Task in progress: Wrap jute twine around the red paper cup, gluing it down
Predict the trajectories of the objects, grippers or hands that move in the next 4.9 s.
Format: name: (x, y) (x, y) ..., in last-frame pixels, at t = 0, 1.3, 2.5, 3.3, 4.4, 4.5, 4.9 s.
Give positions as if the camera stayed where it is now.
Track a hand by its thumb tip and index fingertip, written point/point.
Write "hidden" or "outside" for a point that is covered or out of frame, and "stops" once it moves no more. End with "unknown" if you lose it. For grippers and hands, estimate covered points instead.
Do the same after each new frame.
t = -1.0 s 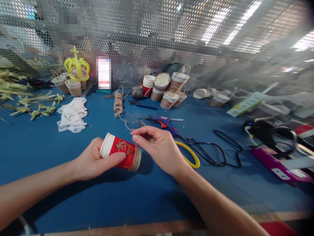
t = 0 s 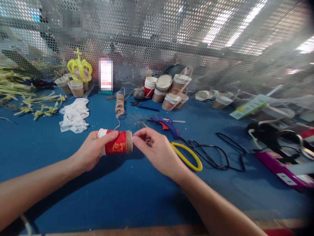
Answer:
red paper cup: (116, 142) (117, 142) (124, 147) (119, 152) (115, 144) stops
blue hot glue gun: (166, 124) (166, 124) (166, 124) hidden (161, 141) (161, 143) (159, 149)
left hand: (121, 133)/(120, 138) (121, 134)/(124, 138) (128, 146)/(128, 150) (124, 145)/(124, 149) (119, 139)/(120, 143) stops
right hand: (133, 137)/(133, 138) (129, 148)/(132, 147) (137, 129)/(124, 137) (151, 117)/(144, 121) (152, 151)/(160, 160) (152, 153)/(160, 163) (153, 156)/(151, 156)

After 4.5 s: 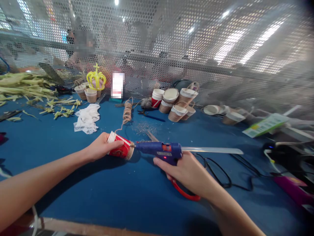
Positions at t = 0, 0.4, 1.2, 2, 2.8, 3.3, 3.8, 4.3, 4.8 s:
blue hot glue gun: (164, 150) (162, 156) (162, 160) (163, 152) (164, 151) (166, 156) (165, 153) (163, 150) (163, 150)
left hand: (124, 142)/(127, 145) (125, 143)/(127, 146) (125, 143)/(130, 146) (125, 148)/(125, 154) (125, 149)/(125, 155) (126, 146)/(128, 150) (125, 147)/(126, 153) (125, 150)/(121, 157) (126, 150)/(122, 158)
right hand: (154, 158)/(162, 169) (155, 162)/(154, 162) (156, 163)/(157, 167) (156, 158)/(156, 161) (157, 157)/(158, 161) (156, 162)/(154, 159) (159, 158)/(160, 165) (156, 157)/(167, 169) (156, 157)/(168, 168)

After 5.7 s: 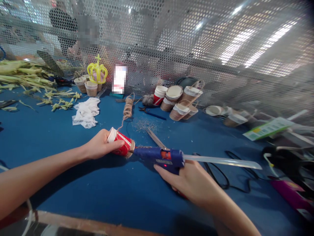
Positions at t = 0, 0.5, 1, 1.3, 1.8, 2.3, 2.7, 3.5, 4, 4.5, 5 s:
red paper cup: (121, 143) (122, 144) (122, 144) (122, 145) (122, 145) (122, 144) (120, 142) (123, 144) (122, 146) (123, 149) (124, 150)
blue hot glue gun: (164, 157) (166, 151) (162, 145) (165, 148) (165, 147) (171, 144) (179, 124) (185, 137) stops
jute twine strand: (122, 126) (122, 126) (122, 126) (122, 126) (122, 126) (122, 126) (122, 126) (121, 129) (122, 130) (137, 129) (136, 130)
left hand: (126, 142)/(128, 147) (125, 144)/(125, 150) (125, 147)/(119, 153) (124, 147)/(118, 154) (124, 147)/(119, 155) (125, 145)/(123, 151) (124, 142)/(123, 146) (126, 147)/(124, 151) (126, 149)/(121, 154) (128, 146)/(124, 151) (128, 153)/(123, 157)
right hand: (157, 163)/(155, 164) (159, 159)/(162, 167) (154, 153)/(164, 160) (156, 155)/(168, 163) (157, 156)/(166, 163) (161, 154)/(175, 168) (172, 128)/(174, 134) (123, 143)/(127, 140) (126, 136)/(127, 140) (141, 132)/(138, 129) (137, 136)/(136, 133)

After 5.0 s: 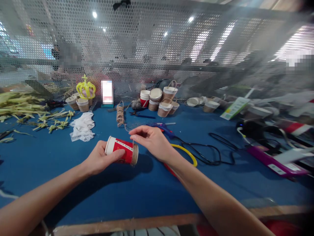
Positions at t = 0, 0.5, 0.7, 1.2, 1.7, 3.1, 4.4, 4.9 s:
red paper cup: (122, 151) (122, 151) (122, 152) (119, 149) (119, 149) (116, 144) (118, 142) (122, 149)
jute twine strand: (129, 132) (128, 132) (128, 132) (129, 131) (131, 129) (125, 129) (124, 127) (126, 135)
left hand: (126, 153)/(123, 157) (124, 154)/(119, 162) (124, 155)/(119, 162) (122, 150)/(121, 154) (122, 151)/(121, 156) (119, 138)/(119, 138) (118, 134)/(123, 137) (126, 147)/(128, 149)
right hand: (131, 137)/(129, 135) (132, 139)/(129, 138) (135, 138)/(128, 138) (138, 137)/(129, 137) (137, 137)/(130, 135) (134, 138)/(129, 132) (133, 142)/(136, 145) (140, 136)/(131, 139)

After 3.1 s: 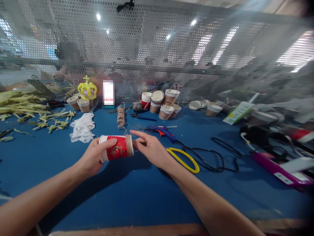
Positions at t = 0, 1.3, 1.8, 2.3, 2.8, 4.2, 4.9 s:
red paper cup: (116, 147) (118, 145) (122, 153) (124, 157) (126, 161) (121, 152) (118, 148)
blue hot glue gun: (163, 131) (163, 131) (163, 131) (163, 131) (163, 131) (161, 130) (156, 147)
jute twine strand: (126, 131) (125, 129) (126, 137) (125, 135) (121, 139) (113, 132) (113, 132)
left hand: (119, 141)/(119, 141) (119, 137)/(124, 140) (127, 151)/(128, 153) (128, 154)/(127, 160) (131, 160)/(123, 169) (123, 145)/(119, 156) (121, 143)/(121, 153)
right hand: (135, 141)/(130, 134) (133, 146)/(137, 148) (141, 139)/(132, 142) (138, 144)/(125, 140) (134, 151)/(120, 147) (153, 140)/(154, 141) (151, 155)/(158, 162)

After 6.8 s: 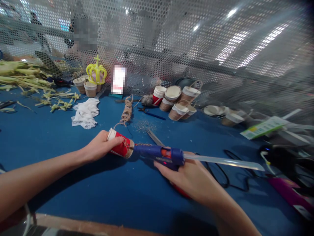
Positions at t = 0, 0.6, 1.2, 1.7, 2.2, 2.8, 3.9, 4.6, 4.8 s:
blue hot glue gun: (164, 155) (165, 154) (164, 151) (165, 155) (165, 157) (163, 149) (167, 149) (168, 151) (167, 154)
left hand: (125, 138)/(128, 147) (126, 139)/(126, 148) (124, 140)/(121, 152) (125, 140)/(124, 150) (125, 140)/(126, 148) (125, 142)/(115, 152) (125, 144)/(115, 154) (125, 144)/(116, 155) (125, 143)/(121, 153)
right hand: (157, 161)/(165, 171) (158, 161)/(164, 170) (158, 156)/(163, 166) (158, 161)/(165, 172) (158, 161)/(168, 174) (158, 156)/(161, 165) (158, 156)/(171, 173) (159, 157)/(170, 172) (160, 161)/(168, 174)

